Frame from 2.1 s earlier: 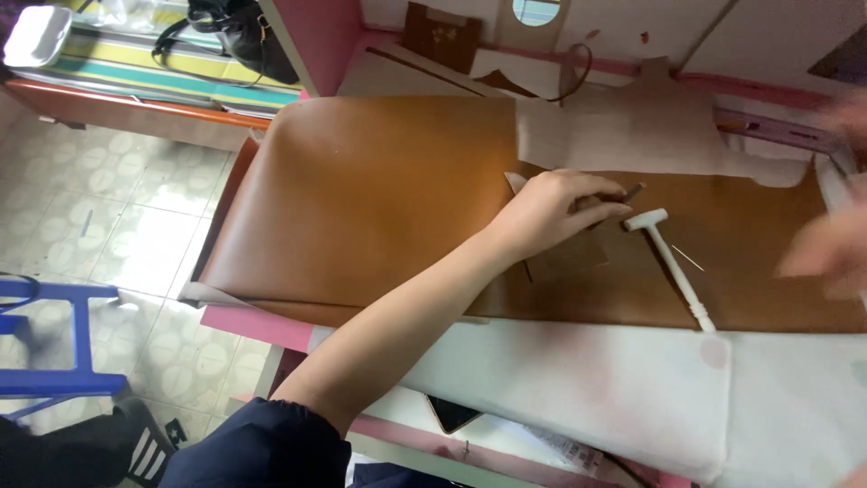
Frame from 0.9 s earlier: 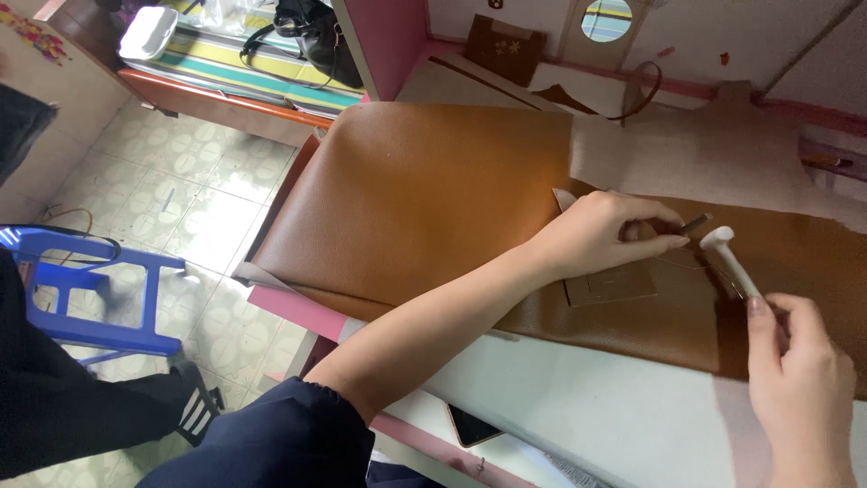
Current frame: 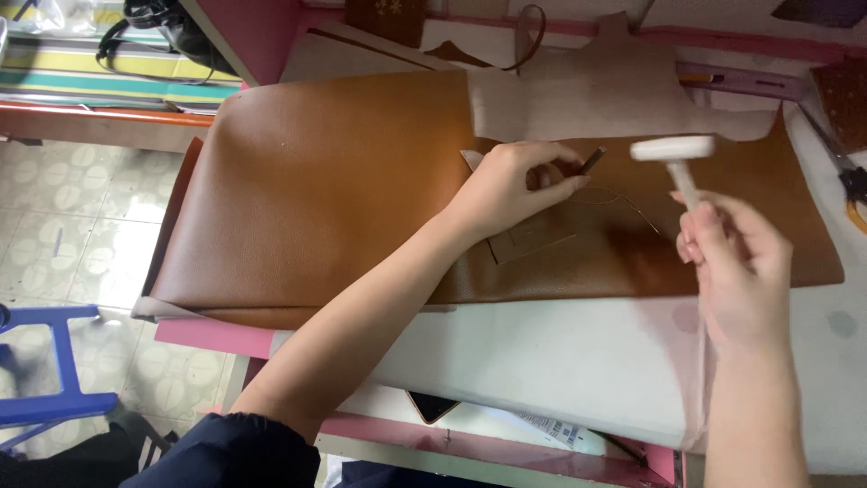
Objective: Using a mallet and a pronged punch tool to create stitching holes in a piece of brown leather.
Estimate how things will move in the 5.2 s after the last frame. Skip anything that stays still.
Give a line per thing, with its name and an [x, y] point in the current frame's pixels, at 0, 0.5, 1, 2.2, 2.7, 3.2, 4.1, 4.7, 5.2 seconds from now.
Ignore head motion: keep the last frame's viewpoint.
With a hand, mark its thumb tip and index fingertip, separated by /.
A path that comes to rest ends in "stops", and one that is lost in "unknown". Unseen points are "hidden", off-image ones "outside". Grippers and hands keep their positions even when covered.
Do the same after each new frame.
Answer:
white mallet: [683, 182] [726, 113] [747, 132] [710, 126] [690, 135] [675, 149] [791, 111] [777, 108] [679, 139]
left hand: [581, 185]/[582, 175] [583, 185]/[580, 175] [584, 187]/[582, 175] [579, 189]/[567, 184] [579, 190]/[568, 186] [580, 190]/[574, 184] [580, 191]/[569, 184] [579, 190]/[572, 186] [579, 191]/[562, 187]
right hand: [702, 212]/[688, 198] [768, 131]/[754, 129] [755, 130]/[763, 136] [738, 136]/[745, 137] [745, 135]/[757, 138] [746, 136]/[754, 146] [763, 132]/[774, 132] [778, 136]/[784, 137] [743, 134]/[749, 148]

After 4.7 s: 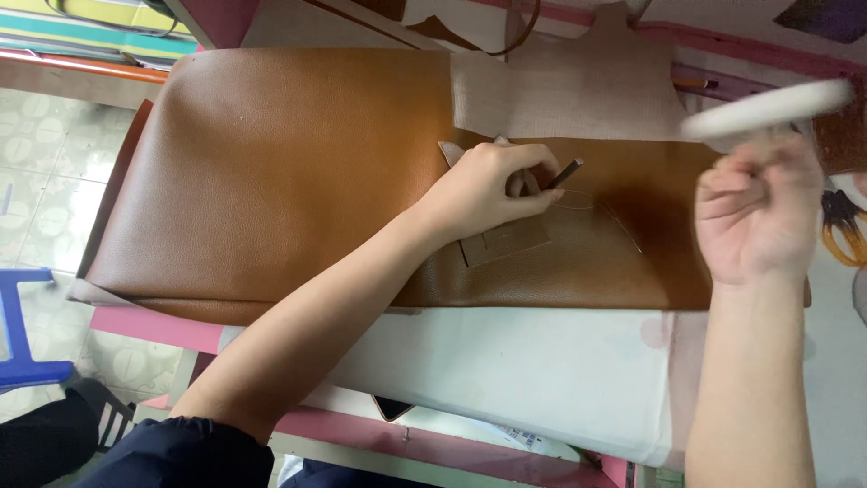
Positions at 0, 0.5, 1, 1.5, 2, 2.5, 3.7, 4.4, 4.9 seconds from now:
white mallet: [767, 127] [660, 153] [683, 168] [639, 144] [640, 148] [641, 151] [703, 150] [708, 148] [656, 148]
right hand: [763, 155]/[769, 157] [728, 151]/[733, 166] [746, 153]/[751, 170] [720, 138]/[710, 149] [698, 144]/[699, 141] [692, 147]/[700, 148] [720, 155]/[722, 155] [731, 150]/[736, 150] [722, 142]/[731, 153]

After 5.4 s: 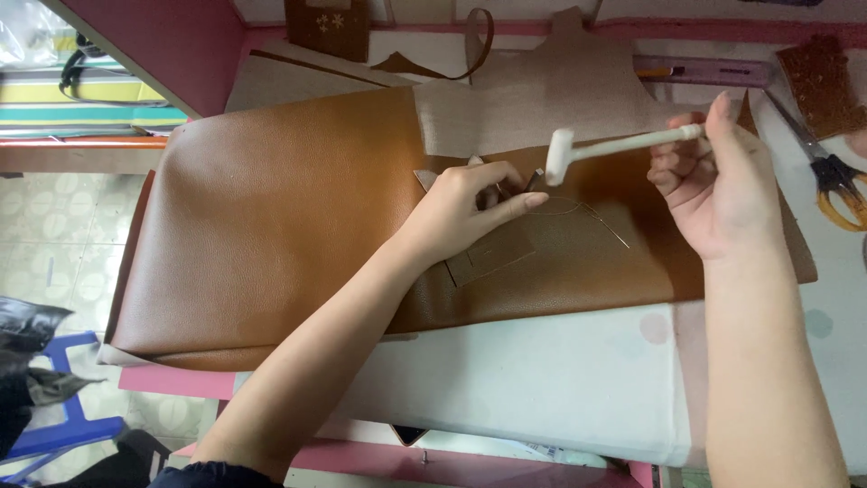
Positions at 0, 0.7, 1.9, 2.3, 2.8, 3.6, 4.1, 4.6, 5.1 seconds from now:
white mallet: [616, 146] [612, 167] [614, 159] [632, 128] [587, 156] [626, 120] [621, 125] [621, 127] [607, 147]
right hand: [728, 98]/[681, 128] [711, 116]/[714, 127] [717, 116]/[729, 122] [743, 104]/[739, 114] [662, 140]/[660, 136] [704, 121]/[719, 112] [711, 121]/[728, 103] [708, 128]/[727, 104] [705, 136]/[723, 107]

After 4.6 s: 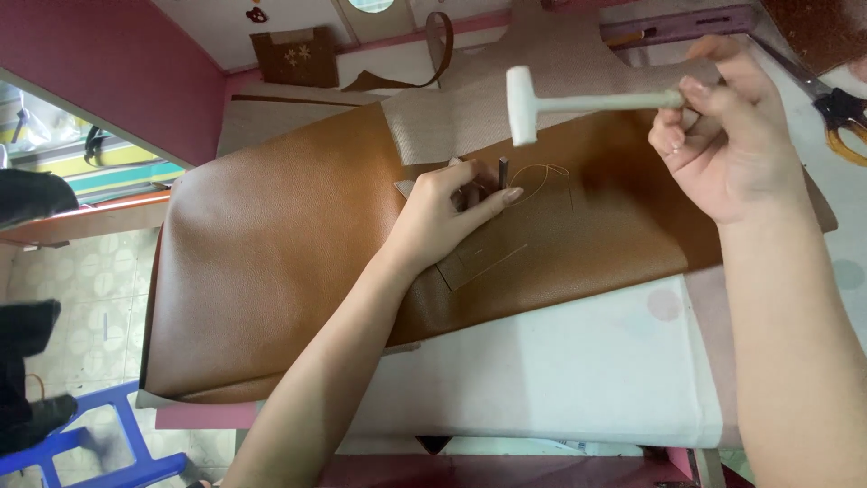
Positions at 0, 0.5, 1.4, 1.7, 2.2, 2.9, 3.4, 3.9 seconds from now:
white mallet: [588, 103] [575, 126] [577, 138] [571, 135] [575, 97] [683, 221] [626, 180] [603, 190]
right hand: [676, 88]/[692, 60] [672, 97]/[687, 63] [669, 86]/[684, 63] [675, 80]/[696, 86] [681, 100]/[695, 95] [663, 328]/[653, 296] [645, 294]/[668, 270] [641, 309]/[671, 283]

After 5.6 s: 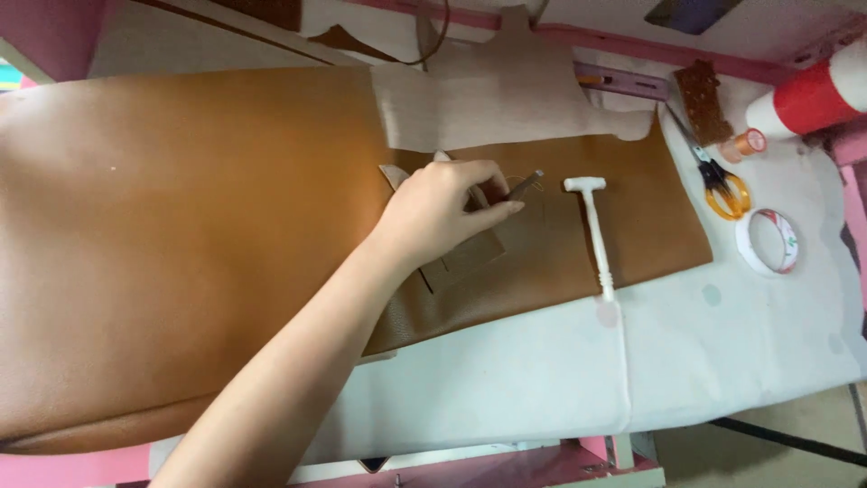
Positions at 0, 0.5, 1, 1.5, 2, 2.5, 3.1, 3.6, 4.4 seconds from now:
white mallet: [595, 230] [595, 230] [595, 230] [595, 230] [595, 230] [595, 230] [642, 204] [736, 213] [601, 210]

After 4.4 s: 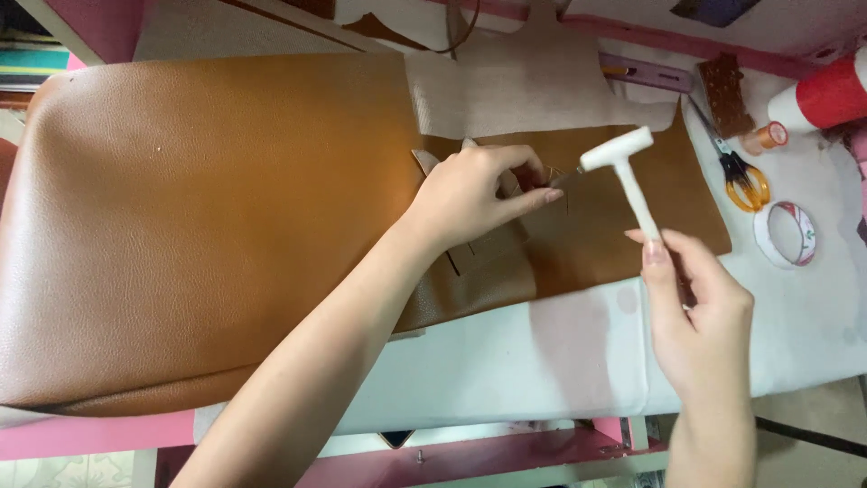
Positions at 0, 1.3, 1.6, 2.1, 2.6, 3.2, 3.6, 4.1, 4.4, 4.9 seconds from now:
white mallet: [634, 192] [723, 240] [855, 255] [702, 214] [788, 238] [781, 220] [744, 177] [660, 184] [622, 214] [622, 214]
metal pronged punch: [559, 180] [557, 175] [560, 176] [557, 184] [559, 183] [557, 172] [560, 170] [552, 159] [544, 151] [536, 148]
left hand: [557, 196]/[537, 194] [555, 193]/[536, 191] [552, 196]/[536, 191] [550, 200]/[533, 193] [550, 199]/[534, 194] [556, 186]/[541, 188] [553, 186]/[541, 184] [549, 182]/[537, 181] [549, 170]/[533, 171] [545, 153]/[531, 159]
right hand: [662, 250]/[644, 238] [698, 287]/[682, 284] [770, 304]/[760, 285] [702, 292]/[695, 265] [740, 297]/[686, 273] [732, 291]/[709, 271] [717, 278]/[686, 262] [672, 249]/[645, 247] [628, 238]/[644, 213] [525, 227]/[526, 211]

